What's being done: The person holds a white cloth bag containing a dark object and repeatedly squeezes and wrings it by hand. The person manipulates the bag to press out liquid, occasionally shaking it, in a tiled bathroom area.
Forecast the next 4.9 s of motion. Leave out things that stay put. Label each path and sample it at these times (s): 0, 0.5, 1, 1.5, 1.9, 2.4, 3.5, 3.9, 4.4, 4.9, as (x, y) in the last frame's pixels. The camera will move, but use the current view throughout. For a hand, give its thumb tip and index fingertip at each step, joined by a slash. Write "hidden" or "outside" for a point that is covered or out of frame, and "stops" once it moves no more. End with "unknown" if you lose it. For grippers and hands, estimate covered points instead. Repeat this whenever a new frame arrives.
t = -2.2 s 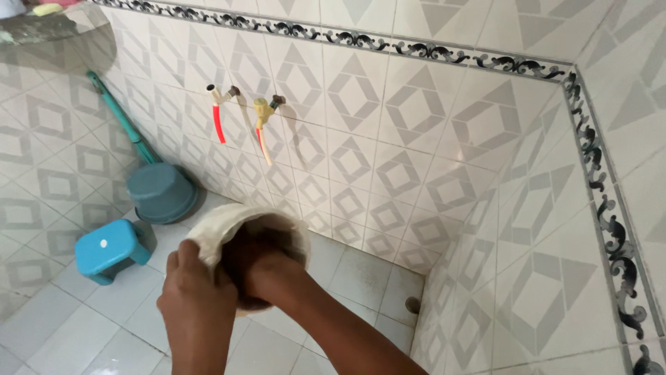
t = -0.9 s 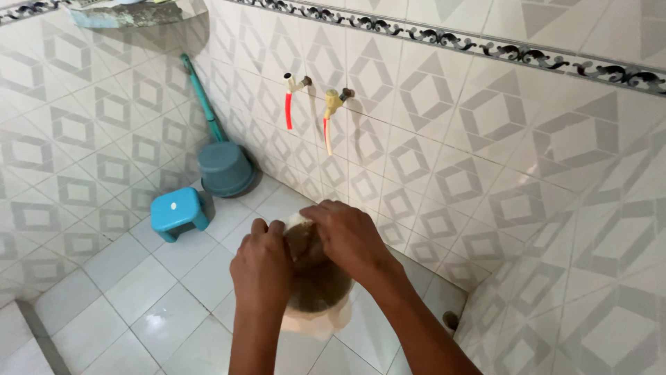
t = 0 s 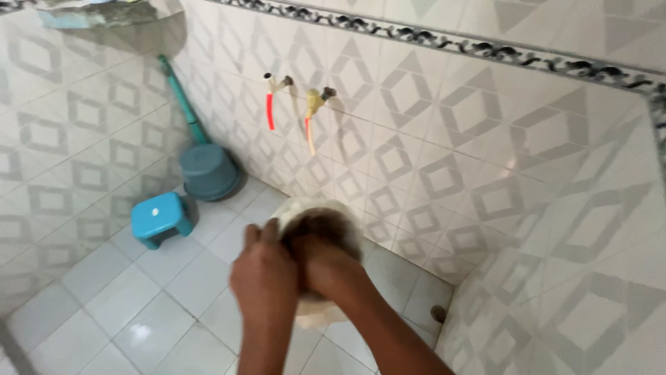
white cloth bag with round rim: (316, 253) (314, 257) (253, 218) (249, 258) (258, 250) (297, 232) (293, 273) (279, 249) (295, 225) (317, 212)
left hand: (276, 244)/(277, 221) (272, 245)/(270, 220) (230, 236)/(194, 213) (209, 238)/(216, 226) (257, 254)/(247, 244) (266, 258)/(266, 241) (242, 247)/(249, 228) (227, 238)/(229, 221) (230, 220)/(228, 190) (335, 260)/(321, 237)
right hand: (294, 268)/(287, 265) (279, 276)/(275, 272) (291, 263)/(279, 272) (291, 276)/(280, 275) (293, 265)/(286, 251) (289, 277)/(288, 263) (306, 201)/(306, 221) (313, 194)/(312, 196) (330, 194)/(324, 201) (350, 185)/(362, 204)

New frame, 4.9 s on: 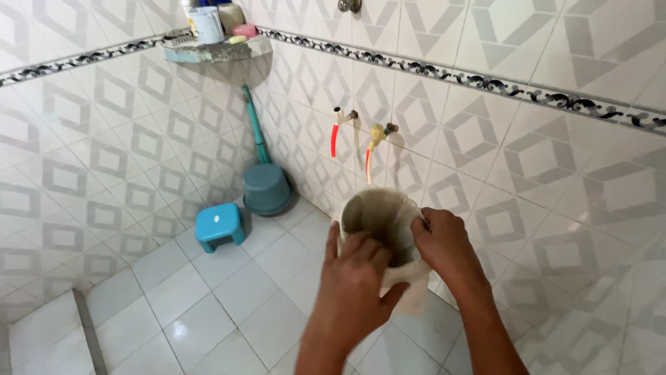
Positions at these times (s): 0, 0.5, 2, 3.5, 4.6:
white cloth bag with round rim: (385, 240) (329, 242) (363, 233) (339, 230) (328, 245)
left hand: (400, 288)/(389, 263) (348, 249)/(332, 241) (408, 280)/(345, 215) (367, 262)/(364, 244) (358, 284)/(350, 263)
right hand: (417, 219)/(426, 239) (361, 241)/(359, 219) (414, 232)/(401, 229) (389, 234)/(388, 211) (364, 236)/(371, 214)

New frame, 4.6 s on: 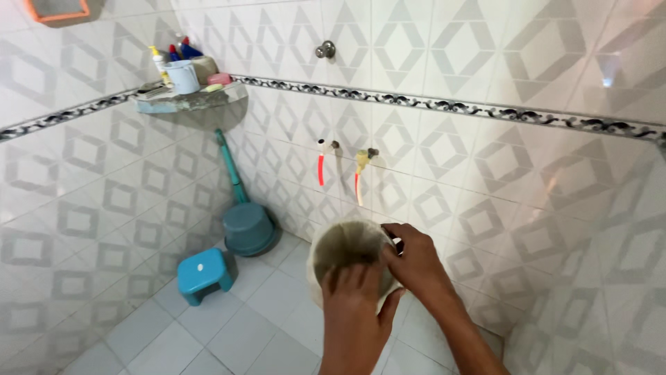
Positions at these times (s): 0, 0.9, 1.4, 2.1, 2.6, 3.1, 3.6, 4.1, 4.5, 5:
white cloth bag with round rim: (352, 258) (430, 270) (438, 272) (391, 246) (385, 247) (403, 259) (421, 308) (402, 296) (372, 275) (396, 250)
left hand: (390, 287)/(378, 270) (368, 252)/(372, 232) (402, 263)/(379, 244) (417, 252)/(399, 256) (407, 252)/(390, 251) (457, 299)/(445, 286) (396, 267)/(404, 246) (364, 258)/(369, 242) (327, 257)/(324, 245) (367, 241)/(346, 220)
right hand: (382, 245)/(382, 224) (448, 222)/(442, 214) (453, 221)/(449, 215) (448, 252)/(449, 238) (438, 265)/(444, 248) (447, 251)/(445, 229) (433, 271)/(418, 249) (465, 233)/(445, 232) (458, 244)/(441, 243) (434, 245)/(427, 231)

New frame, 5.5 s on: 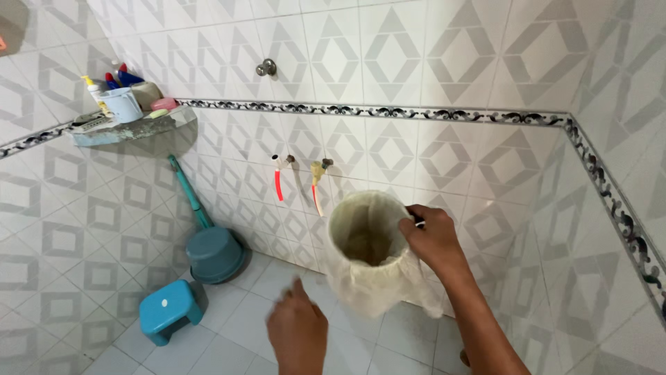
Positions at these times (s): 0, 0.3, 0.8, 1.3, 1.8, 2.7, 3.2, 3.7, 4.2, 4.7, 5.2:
white cloth bag with round rim: (375, 250) (348, 250) (319, 257) (312, 256) (364, 251) (369, 259) (378, 257) (380, 247) (374, 285) (375, 290) (353, 259)
left hand: (309, 304)/(297, 281) (382, 283)/(372, 268) (345, 273)/(334, 269) (343, 278)/(332, 272) (370, 299)/(378, 294) (340, 250)/(328, 241) (368, 298)/(330, 253) (338, 255)/(321, 236) (348, 259)/(355, 243) (350, 263)/(361, 240) (320, 254)/(312, 238)
right hand: (404, 221)/(405, 211) (375, 226)/(376, 214) (370, 247)/(373, 232) (381, 262)/(384, 245) (398, 247)/(403, 229) (390, 229)/(384, 222) (406, 240)/(401, 232) (410, 238)/(409, 219) (398, 243)/(366, 231) (397, 241)/(364, 246) (379, 258)/(379, 238)

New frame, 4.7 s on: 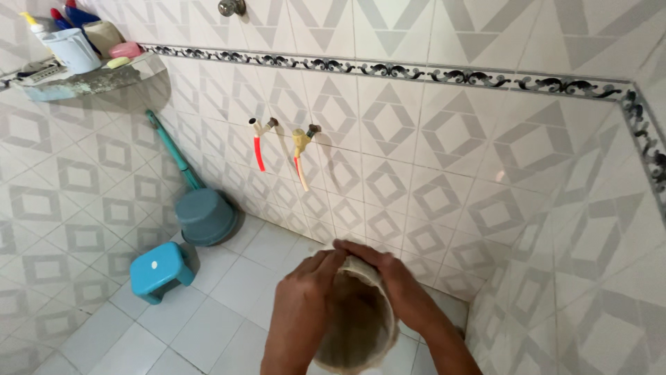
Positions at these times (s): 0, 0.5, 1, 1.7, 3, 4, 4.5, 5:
white cloth bag with round rim: (356, 316) (333, 272) (361, 328) (338, 294) (336, 279) (311, 308) (304, 322) (324, 300)
left hand: (326, 283)/(341, 255) (292, 266)/(285, 244) (340, 282)/(344, 266) (294, 266)/(296, 256) (301, 278)/(293, 272) (269, 315)/(261, 300) (268, 311)/(263, 299) (296, 296)/(263, 282)
right hand: (389, 253)/(351, 251) (365, 273)/(368, 245) (368, 284)/(358, 265) (396, 262)/(368, 231) (376, 271)/(374, 244) (308, 331)/(304, 329) (315, 295)/(307, 272) (348, 272)/(351, 257)

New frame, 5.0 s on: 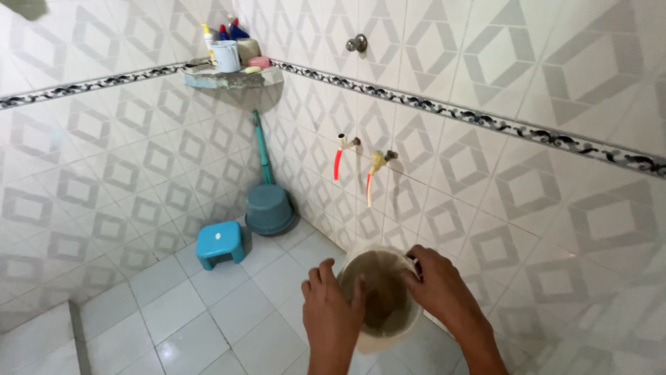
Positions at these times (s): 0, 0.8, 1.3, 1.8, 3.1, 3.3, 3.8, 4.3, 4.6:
white cloth bag with round rim: (380, 293) (417, 305) (428, 283) (425, 263) (452, 279) (444, 285) (401, 302) (386, 297) (393, 296)
left hand: (358, 281)/(333, 261) (395, 280)/(385, 254) (362, 274)/(365, 254) (397, 271)/(367, 248) (447, 309)/(410, 237) (419, 325)/(393, 253) (366, 268)/(362, 253) (352, 255)/(352, 256) (355, 262)/(359, 248)
right hand: (406, 276)/(411, 264) (442, 282)/(438, 271) (474, 273)/(470, 270) (461, 278)/(459, 267) (491, 271)/(483, 273) (487, 274)/(481, 276) (444, 268)/(434, 266) (410, 335)/(417, 257) (435, 317)/(431, 263)

